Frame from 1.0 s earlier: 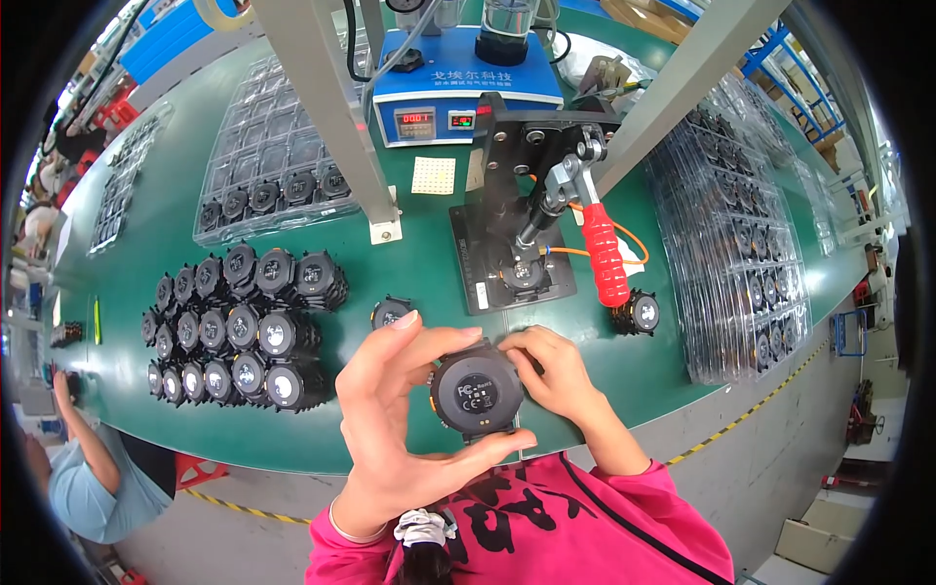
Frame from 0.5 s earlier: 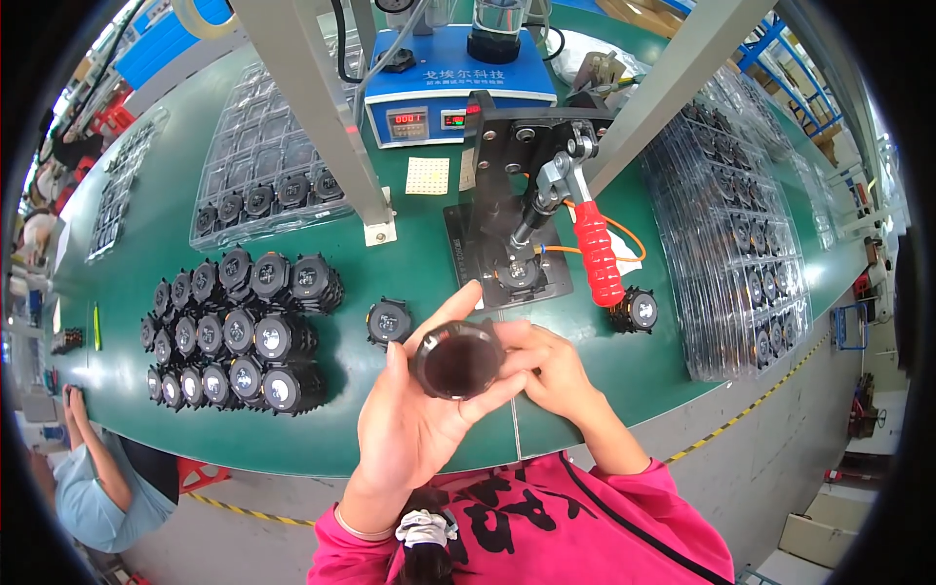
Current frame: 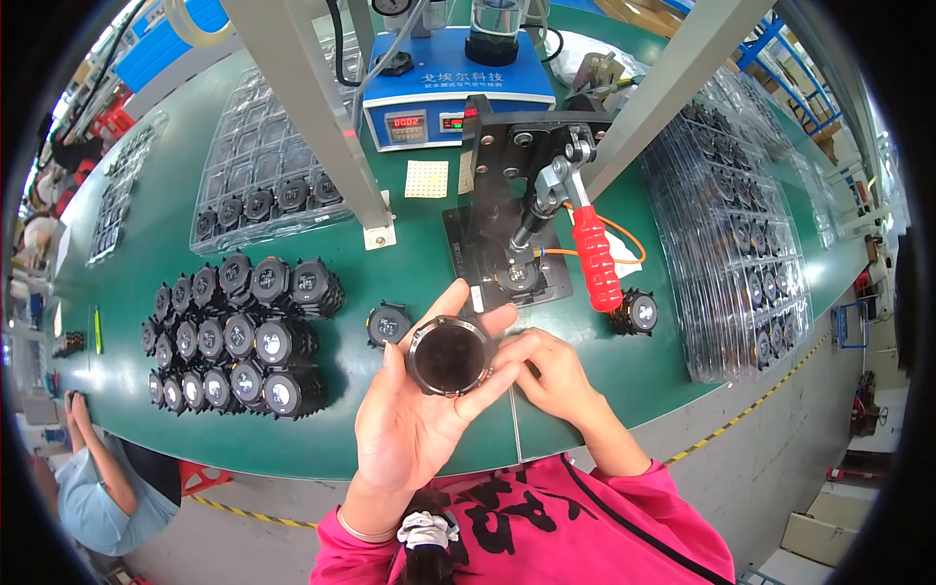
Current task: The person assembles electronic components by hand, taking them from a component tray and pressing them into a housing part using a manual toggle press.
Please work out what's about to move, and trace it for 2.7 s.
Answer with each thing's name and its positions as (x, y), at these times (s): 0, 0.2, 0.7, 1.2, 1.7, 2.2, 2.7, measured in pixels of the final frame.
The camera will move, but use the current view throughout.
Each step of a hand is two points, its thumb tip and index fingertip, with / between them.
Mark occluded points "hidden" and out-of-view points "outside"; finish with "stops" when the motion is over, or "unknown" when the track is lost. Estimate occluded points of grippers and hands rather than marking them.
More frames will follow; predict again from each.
round black watch housing: (448, 355) (449, 346) (462, 362) (460, 360) (470, 316) (526, 278) hidden
round black watch housing: (516, 276) (516, 276) (516, 276) (516, 276) (536, 284) (669, 316) (618, 312)
red-handled toggle press lever: (595, 260) (595, 260) (595, 260) (555, 55) (550, 72) (550, 72) (573, 275)
left hand: (385, 334)/(455, 289) (395, 331)/(452, 283) (482, 384)/(472, 336) (465, 383)/(467, 343) (473, 344)/(474, 299) (490, 282)/(491, 277) (580, 312)/(594, 335)
right hand: (508, 358)/(503, 349) (507, 359)/(503, 350) (548, 350)/(563, 306) (585, 48)/(569, 30) (515, 290)/(537, 276) (639, 317)/(662, 286) (607, 334)/(615, 294)

